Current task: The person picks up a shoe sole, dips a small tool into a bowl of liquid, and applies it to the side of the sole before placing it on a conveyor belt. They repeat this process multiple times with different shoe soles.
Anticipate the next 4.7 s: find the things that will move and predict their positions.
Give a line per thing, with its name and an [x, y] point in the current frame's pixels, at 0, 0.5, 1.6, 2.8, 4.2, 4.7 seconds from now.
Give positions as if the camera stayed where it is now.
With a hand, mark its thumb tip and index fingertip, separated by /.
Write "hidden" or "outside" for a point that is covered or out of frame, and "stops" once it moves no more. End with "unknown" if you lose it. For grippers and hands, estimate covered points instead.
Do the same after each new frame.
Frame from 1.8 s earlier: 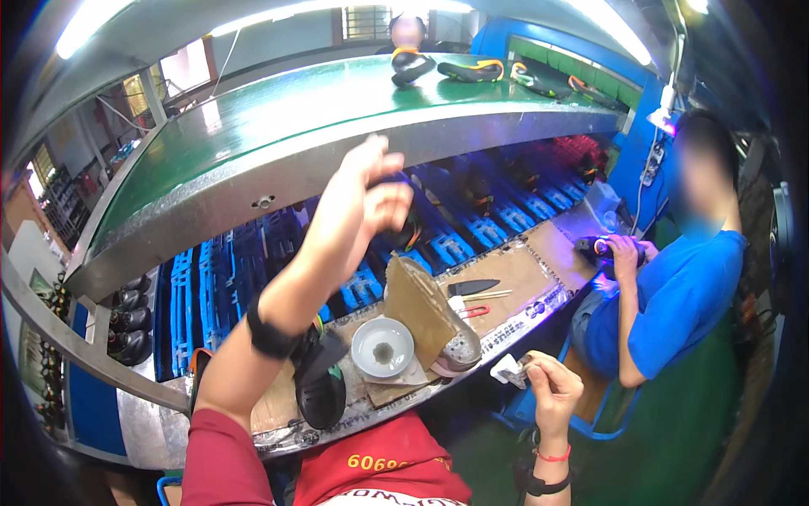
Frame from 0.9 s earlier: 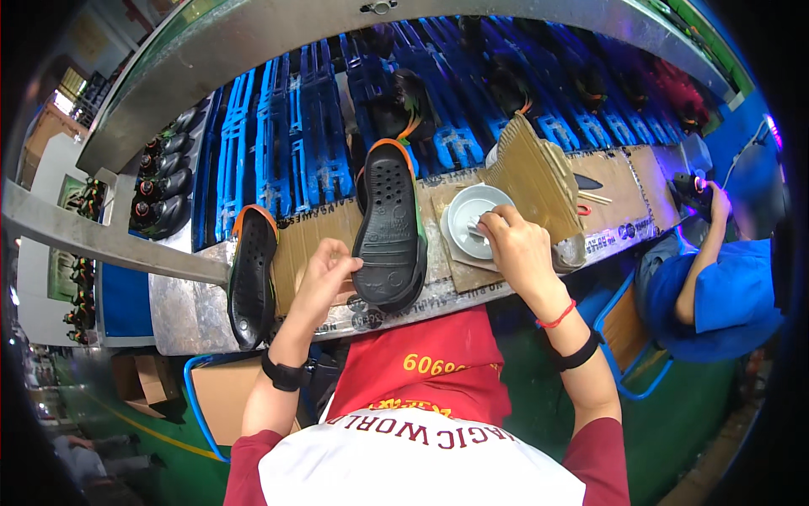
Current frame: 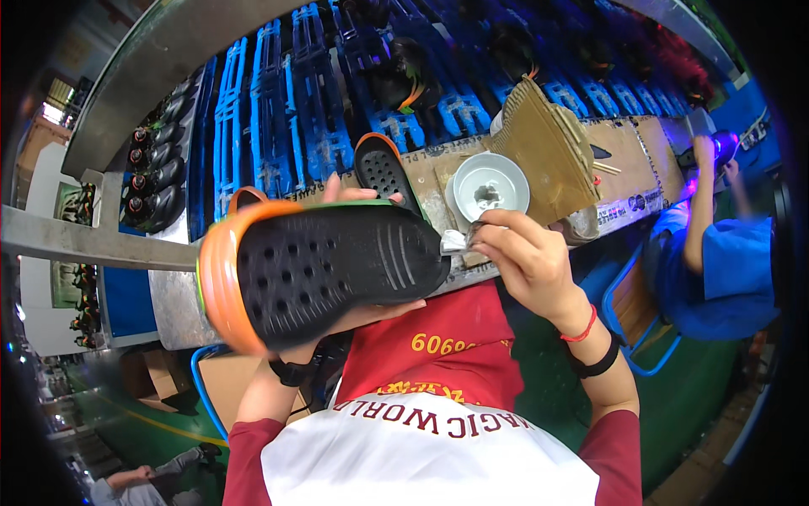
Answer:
small white swab applicator: [458, 240] [445, 266] [471, 237] [442, 237] [508, 246] [498, 220]
black, orange and green shoe sole: [322, 272] [357, 343] [324, 219] [396, 197] hidden hidden
left hand: [422, 300]/[370, 186] [357, 236]/[393, 222] [419, 318]/[392, 208] [430, 330]/[373, 188] [275, 228]/[238, 207] [260, 273]/[254, 245]
right hand: [482, 243]/[485, 233] [472, 261]/[472, 251] [493, 245]/[495, 234] [472, 245]/[474, 231] [526, 250]/[527, 240] [487, 219]/[491, 211]

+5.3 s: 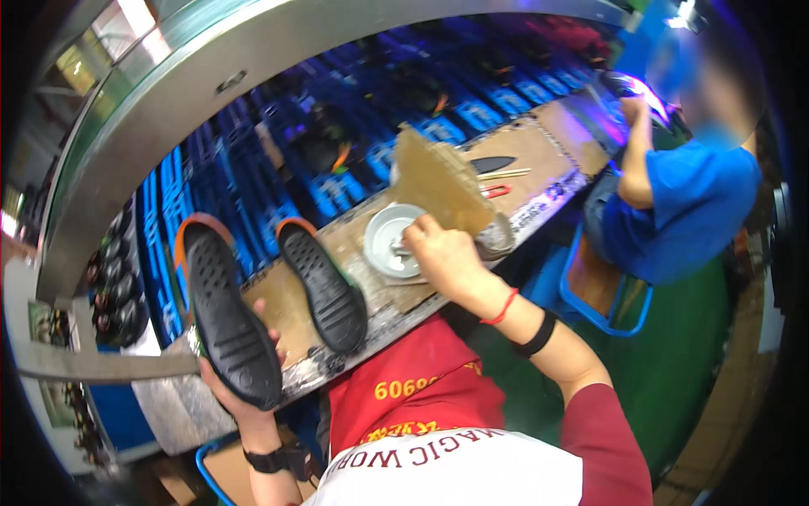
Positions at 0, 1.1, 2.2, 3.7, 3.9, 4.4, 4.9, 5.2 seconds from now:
small white swab applicator: [402, 247] [374, 313] [359, 304] [355, 335] [353, 329] [355, 353] [455, 266] [543, 266]
black, orange and green shoe sole: [230, 314] [238, 298] [244, 293] [295, 417] [294, 415] [301, 415] [330, 260] outside
left hand: [204, 360]/[231, 304] [364, 381]/[321, 320] [360, 372]/[242, 276] [267, 373]/[293, 335] [270, 377]/[290, 337] [287, 375]/[286, 337] [375, 326]/[338, 241] outside
right hand: [414, 249]/[413, 241] [398, 308]/[392, 297] [385, 305]/[380, 292] [379, 325]/[375, 318] [375, 320]/[372, 311] [377, 340]/[372, 331] [483, 255]/[474, 249] [565, 255]/[554, 249]

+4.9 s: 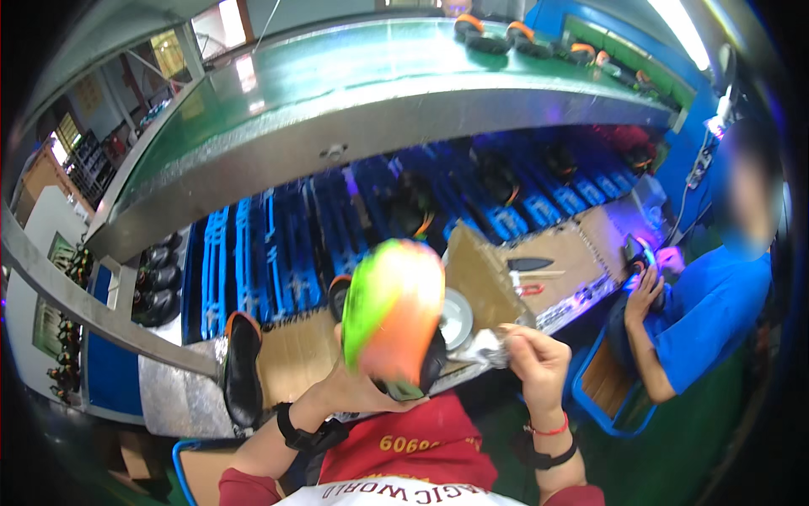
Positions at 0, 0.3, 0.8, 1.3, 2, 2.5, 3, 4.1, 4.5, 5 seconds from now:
small white swab applicator: [485, 348] [559, 362] [444, 332] [431, 327] [409, 349] [403, 371] [398, 380] [399, 343] [399, 341] [406, 349]
black, orange and green shoe sole: [394, 319] [461, 11] hidden hidden hidden hidden hidden hidden hidden hidden
black, orange and green shoe sole: [339, 297] [339, 297] [339, 297] [334, 350] [317, 393] [338, 422] [338, 424] [362, 317] [366, 324] [370, 311]
left hand: [408, 381]/[398, 305] [445, 74]/[458, 83] [351, 374]/[326, 343] [308, 358]/[356, 358] [370, 380]/[329, 309] [362, 365]/[346, 333] [373, 371]/[340, 340] [382, 410]/[341, 316] [384, 413]/[347, 320] [388, 402]/[349, 311]
right hand: [511, 343]/[505, 337] [580, 355]/[572, 349] [462, 338]/[463, 332] [439, 326]/[442, 322] [429, 353]/[431, 345] [425, 369]/[424, 360] [422, 368]/[420, 361] [420, 349]/[422, 340] [423, 347]/[422, 338] [430, 354]/[428, 345]

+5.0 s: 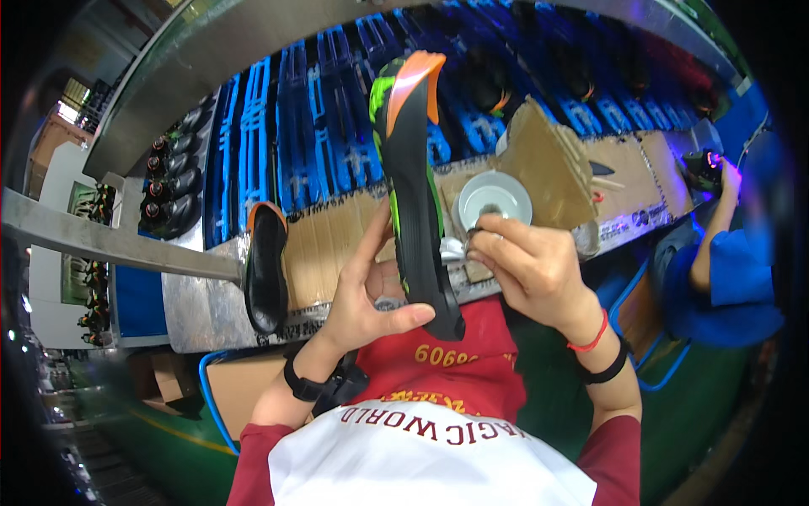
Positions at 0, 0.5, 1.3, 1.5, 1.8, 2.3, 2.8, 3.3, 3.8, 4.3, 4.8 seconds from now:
small white swab applicator: [455, 248] [586, 237] [486, 223] [482, 221] [484, 226] [453, 259] [454, 275] [455, 279] [446, 265] [440, 250] [446, 291]
black, orange and green shoe sole: [267, 268] [262, 271] [257, 273] [258, 273] [265, 257] [325, 219] [340, 229] [349, 213] [356, 207] [363, 215] [358, 356]
left hand: [431, 314]/[386, 199] outside [250, 326]/[252, 312] [241, 305]/[264, 289] [244, 293]/[276, 266] [411, 328]/[393, 260] [418, 343]/[419, 302] [424, 346]/[420, 292] [422, 341]/[361, 212] [421, 345]/[372, 216] [333, 277]/[368, 255]
right hand: [483, 256]/[483, 245] [611, 240]/[612, 238] [500, 225]/[503, 221] [492, 223]/[495, 219] [496, 219]/[497, 213] [479, 262]/[480, 250] [479, 272]/[478, 262] [479, 275]/[477, 264] [477, 267]/[474, 258] [469, 257]/[468, 245] [475, 282]/[476, 274]

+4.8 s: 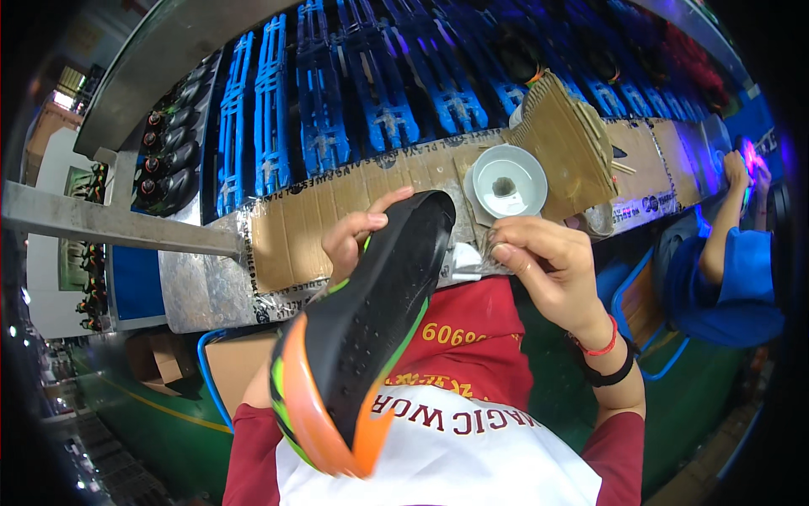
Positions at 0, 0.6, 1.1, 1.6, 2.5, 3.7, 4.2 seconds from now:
small white swab applicator: [468, 259] [449, 264] [446, 280] [495, 251] [547, 235] [493, 258] [481, 271]
black, orange and green shoe sole: [369, 329] [393, 341] [401, 342] [427, 295] outside stops
black, orange and green shoe sole: hidden hidden hidden hidden [165, 268] [183, 262] [181, 274]
left hand: [343, 241]/[382, 218] [395, 278]/[392, 222] [420, 285]/[401, 239] [445, 269]/[436, 197] [285, 283]/[288, 270] [189, 282]/[199, 278] [203, 305]/[211, 289]
right hand: [499, 250]/[500, 241] [475, 261]/[476, 251] [475, 273]/[475, 262] [529, 237]/[527, 221] [572, 230]/[563, 219] [514, 251]/[509, 242] [501, 260]/[496, 251]

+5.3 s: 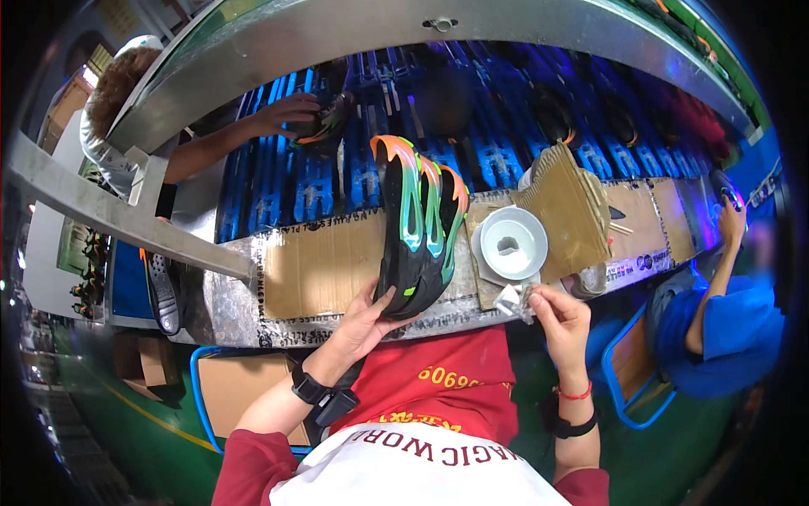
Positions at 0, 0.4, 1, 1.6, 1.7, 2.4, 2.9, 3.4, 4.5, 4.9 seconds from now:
small white swab applicator: [512, 301] [507, 246] [500, 249] [508, 249] [510, 246] [455, 299] [445, 315] [462, 287] [458, 263] [459, 268]
black, orange and green shoe sole: [401, 228] [402, 236] [368, 228] [358, 205] [343, 231] [376, 367] [374, 368] [329, 355] [430, 229] [431, 222]
nested pair of black, orange and green soles: [439, 234] [433, 209] stops
left hand: [392, 287]/[397, 274] [397, 291]/[381, 262] [352, 286]/[334, 228] [369, 302]/[374, 229] [398, 321]/[386, 232] [385, 276]/[394, 245] [373, 287]/[390, 245] [346, 252]/[392, 232] [431, 347]/[384, 217] [432, 339]/[389, 212]
right hand: [532, 299]/[530, 292] [521, 249]/[523, 245] [509, 252]/[512, 247] [524, 250]/[527, 245] [526, 256]/[530, 249] [481, 301]/[483, 290] [477, 309]/[473, 300] [487, 296]/[489, 285] [483, 270]/[485, 261] [486, 276]/[488, 265]

